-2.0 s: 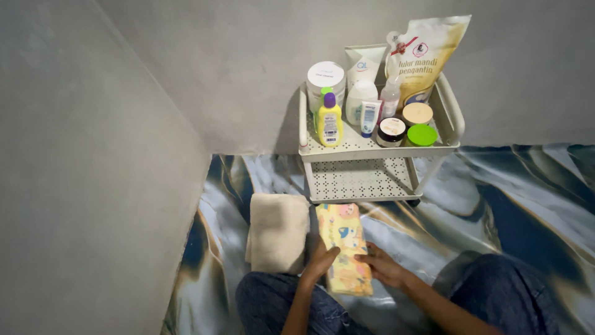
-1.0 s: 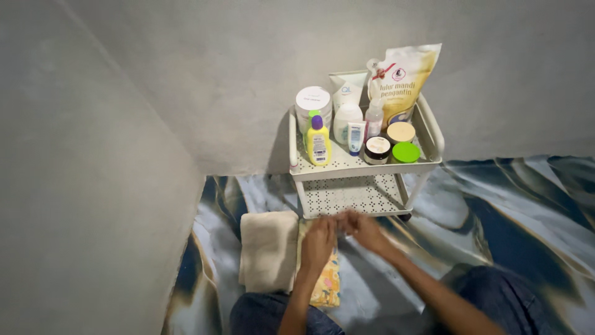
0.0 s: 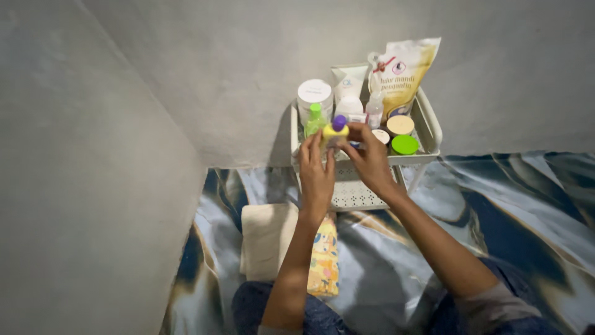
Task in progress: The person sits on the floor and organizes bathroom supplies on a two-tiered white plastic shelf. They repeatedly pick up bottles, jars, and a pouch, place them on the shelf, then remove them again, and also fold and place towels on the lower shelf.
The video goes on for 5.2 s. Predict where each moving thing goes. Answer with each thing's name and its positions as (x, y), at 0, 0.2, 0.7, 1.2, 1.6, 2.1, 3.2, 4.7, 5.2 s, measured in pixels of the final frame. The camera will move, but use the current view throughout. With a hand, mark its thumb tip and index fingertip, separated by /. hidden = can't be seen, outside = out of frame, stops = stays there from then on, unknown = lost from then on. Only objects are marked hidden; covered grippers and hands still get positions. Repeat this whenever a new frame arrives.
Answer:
yellow bottle with purple cap: (336, 134) (355, 179) (355, 232) (354, 226) stops
clear green bottle: (315, 123) (315, 123) (315, 123) (315, 123) (315, 123) (326, 125) (355, 239) stops
small white and blue tube: (358, 121) (358, 121) (358, 121) (358, 121) (358, 121) (358, 121) (358, 121) (365, 138) (380, 217)
left hand: (331, 152)/(319, 132) (346, 193)/(339, 175) (349, 236)/(347, 226) (346, 232)/(344, 217) (325, 157)/(322, 142) (317, 138)/(309, 118) (351, 245)/(345, 236) (359, 148)/(353, 140) (379, 223)/(372, 205)
right hand: (342, 146)/(347, 128) (362, 189)/(363, 172) (360, 236)/(360, 223) (362, 232)/(360, 218) (353, 156)/(351, 145) (325, 132)/(330, 113) (362, 245)/(362, 232) (381, 145)/(386, 126) (383, 225)/(388, 221)

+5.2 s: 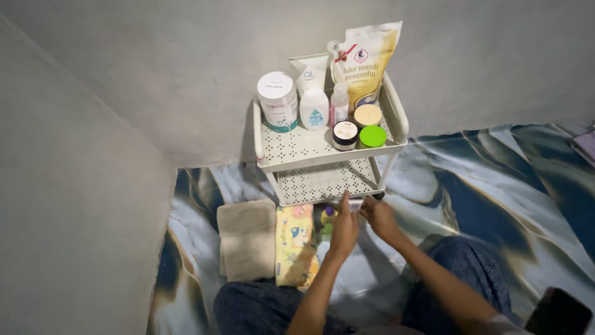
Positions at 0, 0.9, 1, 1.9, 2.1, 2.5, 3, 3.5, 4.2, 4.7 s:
white oval lotion bottle: (314, 109) (314, 109) (314, 109) (310, 105) (321, 116) (366, 208) (355, 218) stops
clear pink spray bottle: (339, 104) (339, 104) (339, 104) (339, 104) (339, 104) (339, 104) (339, 104) (339, 104) (338, 92) (358, 113)
left hand: (355, 211)/(347, 193) (360, 205)/(352, 188) (356, 202)/(350, 187) (310, 125)/(293, 100) (317, 136)/(304, 114) (359, 216)/(352, 203) (361, 237)/(341, 216) (369, 237)/(342, 217) (340, 117)/(325, 88) (354, 133)/(341, 104)
right hand: (360, 211)/(365, 207) (363, 207)/(364, 194) (363, 206)/(366, 192) (315, 110)/(311, 89) (327, 125)/(326, 99) (374, 216)/(377, 199) (362, 223)/(361, 207) (364, 226)/(363, 206) (332, 93)/(338, 72) (366, 118)/(368, 90)

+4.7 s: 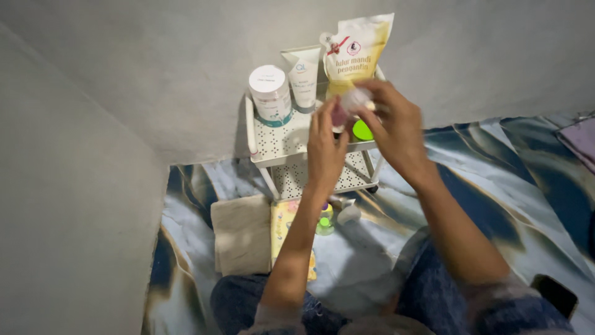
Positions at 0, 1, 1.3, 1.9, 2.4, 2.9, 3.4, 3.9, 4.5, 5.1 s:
clear pink spray bottle: (350, 105) (355, 224) stops
black jar with white-labelled lid: (336, 125) (336, 125) (336, 125) (339, 116) (336, 123) (380, 197) (367, 201) (369, 201) (373, 201) hidden
jar with green lid: (363, 131) (363, 131) (363, 131) (363, 131) (363, 131) (363, 131) (363, 131) (363, 131) (359, 118) (387, 182)
left hand: (346, 126)/(333, 97) (357, 243)/(345, 221) (361, 232)/(351, 213) (343, 131)/(324, 102) (345, 138)/(322, 114) (387, 213)/(375, 192) (384, 226)/(375, 204) (384, 195)/(377, 170) (365, 151)/(345, 120) (391, 209)/(373, 182)
right hand: (357, 110)/(359, 82) (355, 227)/(357, 216) (361, 224)/(359, 210) (350, 125)/(346, 103) (347, 142)/(344, 106) (381, 207)/(381, 184) (371, 205)/(370, 192) (385, 183)/(388, 180) (347, 120)/(365, 105) (380, 192)/(386, 166)

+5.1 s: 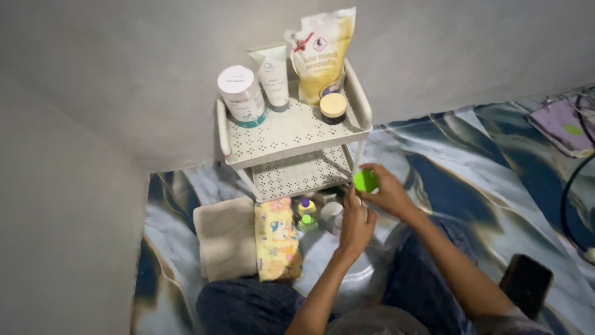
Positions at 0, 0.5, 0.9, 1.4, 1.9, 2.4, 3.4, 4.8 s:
jar with green lid: (364, 181) (356, 197) (353, 195) (353, 201) stops
dark jar with beige lid: (333, 108) (333, 108) (333, 108) (328, 106) (325, 98) (379, 203) (361, 227) (359, 229)
white and yellow refill pouch: (322, 57) (322, 57) (322, 57) (322, 57) (322, 57) (322, 57) (322, 57) (316, 72)
left hand: (371, 209)/(351, 183) (373, 224)/(353, 198) (378, 224)/(353, 199) (340, 131)/(309, 114) (330, 123)/(298, 104) (394, 239)/(366, 206) (373, 251)/(366, 236) (332, 108)/(305, 92)
right hand: (359, 193)/(362, 166) (352, 202)/(354, 187) (355, 202)/(352, 184) (316, 116)/(325, 89) (320, 110)/(329, 84) (372, 215)/(383, 185) (355, 236)/(365, 209) (332, 55)/(332, 43)

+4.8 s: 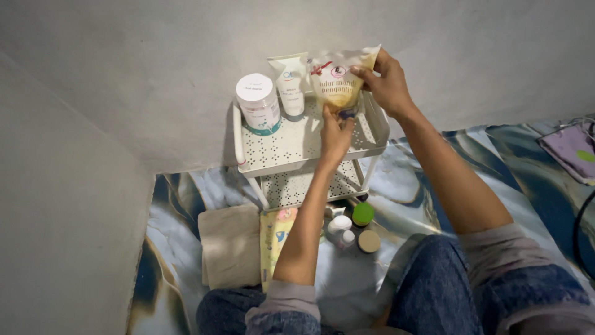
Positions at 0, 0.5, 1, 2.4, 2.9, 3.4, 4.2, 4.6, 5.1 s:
white and yellow refill pouch: (340, 83) (379, 117) (408, 184) (395, 209) stops
large white QL tube: (291, 86) (291, 86) (291, 86) (291, 86) (296, 87) (382, 145) (391, 219) (393, 220) (383, 224)
left hand: (350, 120)/(324, 102) (388, 177)/(351, 143) (420, 227)/(391, 197) (332, 124)/(310, 96) (312, 112)/(289, 89) (383, 183)/(357, 151) (393, 249)/(379, 222) (393, 248)/(382, 222) (286, 128)/(259, 106)
right hand: (355, 68)/(356, 57) (409, 102)/(417, 97) (424, 180)/(426, 174) (322, 97)/(336, 69) (303, 73)/(307, 64) (410, 142)/(413, 133) (402, 215)/(402, 210) (400, 217)/(404, 207) (292, 133)/(304, 96)

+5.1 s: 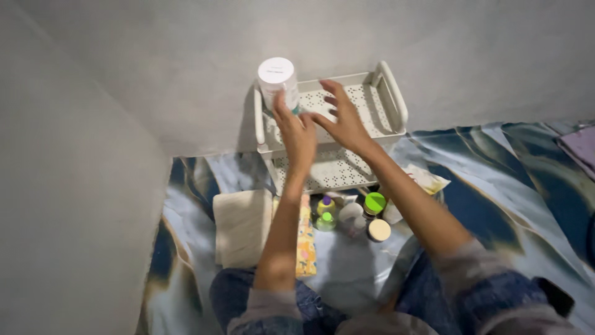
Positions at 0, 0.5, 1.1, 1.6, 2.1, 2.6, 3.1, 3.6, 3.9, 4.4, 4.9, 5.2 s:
white canister with teal base: (278, 85) (286, 81) (339, 159) (335, 251) (334, 243) (337, 243) (335, 243) (327, 196) (313, 120) (285, 82) (282, 86) (282, 88)
left hand: (305, 112)/(280, 89) (290, 105)/(262, 76) (341, 191)/(308, 158) (337, 274)/(317, 248) (334, 266)/(317, 241) (327, 261)/(306, 235) (339, 260)/(321, 233) (336, 221)/(303, 190) (323, 148)/(281, 119) (302, 114)/(270, 96) (301, 119)/(273, 103) (304, 119)/(274, 102)
right hand: (311, 117)/(324, 82) (284, 102)/(295, 63) (341, 188)/(359, 144) (342, 269)/(346, 230) (342, 261)/(344, 223) (357, 265)/(356, 228) (345, 264)/(350, 226) (336, 231)/(347, 185) (317, 162)/(334, 114) (286, 110)/(301, 75) (286, 112)/(298, 79) (296, 110)/(310, 72)

